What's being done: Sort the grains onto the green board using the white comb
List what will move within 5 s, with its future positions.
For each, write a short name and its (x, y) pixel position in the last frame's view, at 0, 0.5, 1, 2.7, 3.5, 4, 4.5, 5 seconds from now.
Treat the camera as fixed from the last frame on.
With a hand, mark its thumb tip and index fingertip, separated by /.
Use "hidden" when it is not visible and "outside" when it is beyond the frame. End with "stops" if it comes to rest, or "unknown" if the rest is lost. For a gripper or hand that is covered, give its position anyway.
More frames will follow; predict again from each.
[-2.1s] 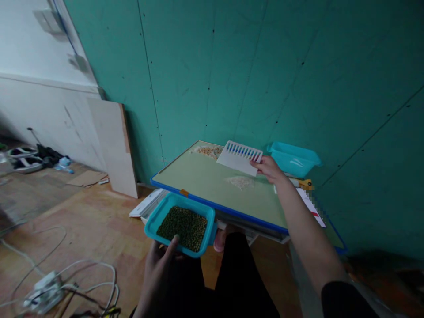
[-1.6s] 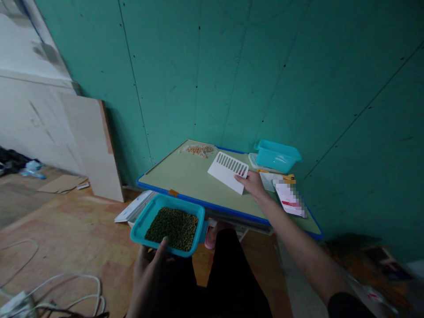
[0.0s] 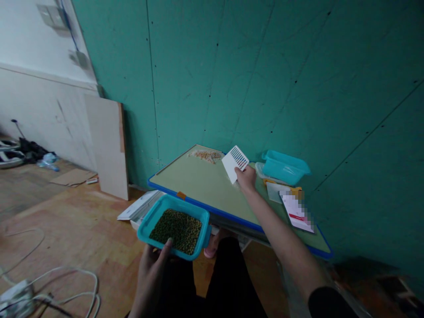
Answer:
white slotted comb: (235, 163) (220, 161) (218, 156) (207, 153) (198, 157) (216, 157) (207, 162) (204, 158)
teal tub of beans: (175, 228) (164, 229) (163, 231) (167, 229) (168, 226) (167, 227) (167, 225) (167, 223)
left hand: (176, 238)/(168, 235) (164, 239)/(158, 237) (158, 239)/(153, 240) (162, 237)/(155, 239) (163, 233)/(157, 235) (161, 232)/(156, 235) unknown
right hand: (237, 168)/(237, 166) (222, 165)/(222, 163) (220, 161)/(222, 161) (211, 155)/(212, 157) (205, 160)/(205, 161) (218, 161)/(221, 165) (213, 166)/(215, 169) (209, 163)/(210, 165)

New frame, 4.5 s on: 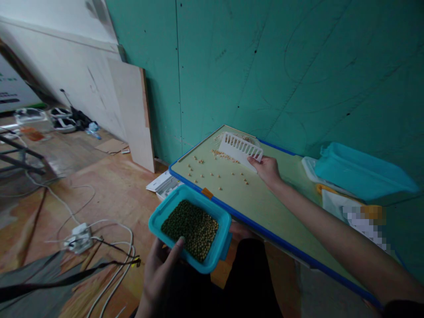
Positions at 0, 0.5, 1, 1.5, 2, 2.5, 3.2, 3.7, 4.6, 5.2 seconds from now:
white slotted comb: (240, 151) (237, 145) (227, 148) (234, 152) (274, 187) (251, 209) (233, 171) (237, 188) (208, 170) (271, 169)
teal tub of beans: (190, 229) (191, 227) (190, 227) (196, 233) (209, 234) (207, 235) (192, 227) (194, 228) (179, 217) (195, 226)
right hand: (248, 158)/(249, 161) (243, 153)/(244, 156) (235, 153)/(236, 153) (244, 160)/(245, 161) (285, 201)/(284, 208) (266, 227)/(261, 219) (244, 183)/(242, 182) (251, 200)/(251, 201) (219, 180)/(220, 181) (280, 179)/(278, 179)

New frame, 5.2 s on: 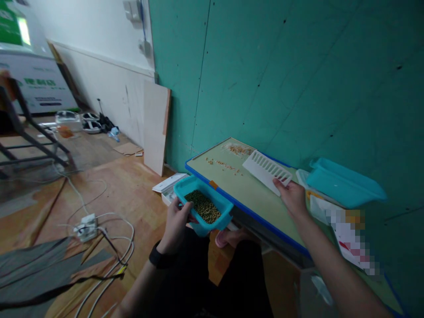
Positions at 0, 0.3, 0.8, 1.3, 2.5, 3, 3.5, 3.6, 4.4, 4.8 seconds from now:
white slotted comb: (266, 171) (259, 171) (257, 173) (254, 174) (227, 157) (225, 155) (221, 158) (221, 159) (232, 173) (227, 173)
teal tub of beans: (203, 205) (211, 207) (211, 207) (211, 208) (206, 205) (192, 196) (189, 190) (189, 190) (190, 194) (192, 195)
left hand: (195, 202)/(190, 201) (207, 205)/(199, 206) (208, 207)/(200, 208) (208, 207)/(201, 208) (201, 201)/(194, 204) (184, 193)/(180, 193) (180, 187)/(176, 188) (180, 187)/(176, 187) (182, 190)/(176, 191) (183, 191)/(178, 192)
right hand: (272, 178)/(272, 180) (266, 177)/(266, 181) (265, 179)/(264, 181) (262, 181)/(261, 183) (234, 164)/(234, 166) (230, 161)/(230, 163) (227, 162)/(228, 165) (227, 163)/(228, 165) (239, 180)/(239, 184) (234, 182)/(233, 182)

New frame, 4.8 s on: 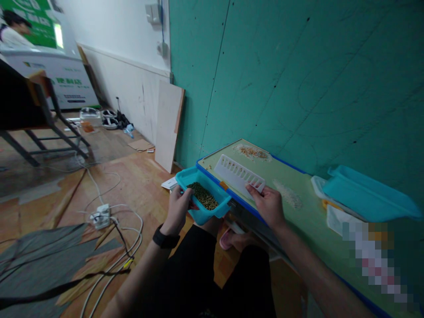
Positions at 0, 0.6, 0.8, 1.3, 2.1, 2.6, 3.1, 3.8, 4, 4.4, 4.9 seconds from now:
white slotted comb: (239, 175) (230, 165) (226, 169) (219, 162) (234, 153) (233, 154) (232, 155) (232, 163) (236, 166) (246, 173) (257, 161)
teal tub of beans: (203, 194) (190, 185) (190, 185) (191, 184) (212, 202) (218, 205) (216, 205) (211, 200) (213, 200) (216, 201) (218, 205)
left hand: (195, 190)/(190, 190) (182, 180)/(177, 182) (181, 180)/(177, 181) (181, 179)/(177, 180) (205, 199)/(199, 198) (214, 202)/(206, 200) (213, 201)/(205, 199) (201, 196)/(197, 197) (206, 194)/(200, 196) (213, 195)/(204, 198) (217, 203)/(209, 202)
right hand: (246, 184)/(245, 185) (237, 174)/(237, 177) (232, 175)/(232, 178) (227, 168)/(226, 169) (241, 160)/(242, 162) (240, 160)/(240, 162) (239, 161)/(239, 165) (239, 169)/(238, 170) unknown

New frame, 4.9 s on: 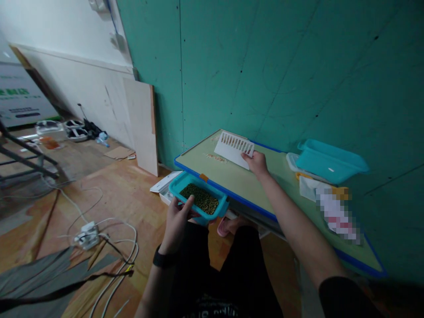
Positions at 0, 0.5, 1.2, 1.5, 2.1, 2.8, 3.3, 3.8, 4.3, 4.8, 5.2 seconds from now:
white slotted comb: (234, 148) (231, 151) (229, 153) (227, 154) (222, 157) (234, 166) (240, 183) (227, 182) (237, 162) (222, 147) (222, 149)
teal tub of beans: (198, 197) (199, 197) (200, 197) (200, 197) (200, 197) (200, 198) (200, 198) (209, 204) (205, 202) (200, 200) (201, 201)
left hand: (196, 196)/(190, 197) (196, 197)/(190, 197) (195, 197)/(191, 197) (196, 197)/(191, 196) (196, 196)/(191, 197) (197, 196)/(191, 199) (198, 196)/(192, 199) (204, 201)/(198, 202) (201, 199)/(194, 201) stops
right hand: (240, 154)/(242, 155) (239, 155)/(240, 157) (236, 156)/(238, 158) (234, 157)/(236, 160) (230, 160)/(232, 163) (243, 172)/(243, 173) (248, 193)/(248, 193) (236, 195)/(234, 192) (242, 171)/(243, 173) (228, 150)/(230, 151) (227, 150)/(230, 152)

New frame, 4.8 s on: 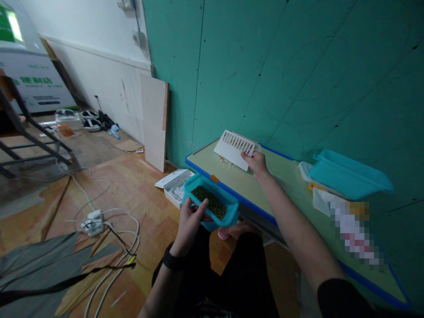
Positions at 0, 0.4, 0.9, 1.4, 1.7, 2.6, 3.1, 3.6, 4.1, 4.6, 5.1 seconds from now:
white slotted comb: (235, 149) (234, 152) (230, 152) (226, 154) (224, 154) (219, 155) (219, 156) (217, 159) (220, 160) (236, 166) (235, 169)
left hand: (210, 199)/(203, 201) (210, 200)/(202, 202) (210, 200)/(203, 202) (210, 200)/(204, 201) (210, 200)/(204, 201) (195, 195)/(190, 194) (191, 190)/(187, 190) (192, 190)/(188, 190) stops
right hand: (240, 152)/(242, 154) (239, 153)/(242, 155) (236, 154)/(238, 157) (233, 156)/(236, 158) (231, 156)/(235, 159) (226, 158)/(229, 160) (226, 160)/(230, 162) (226, 162)/(229, 164) (230, 164)/(233, 166) (246, 170)/(246, 173) (246, 175)/(246, 176)

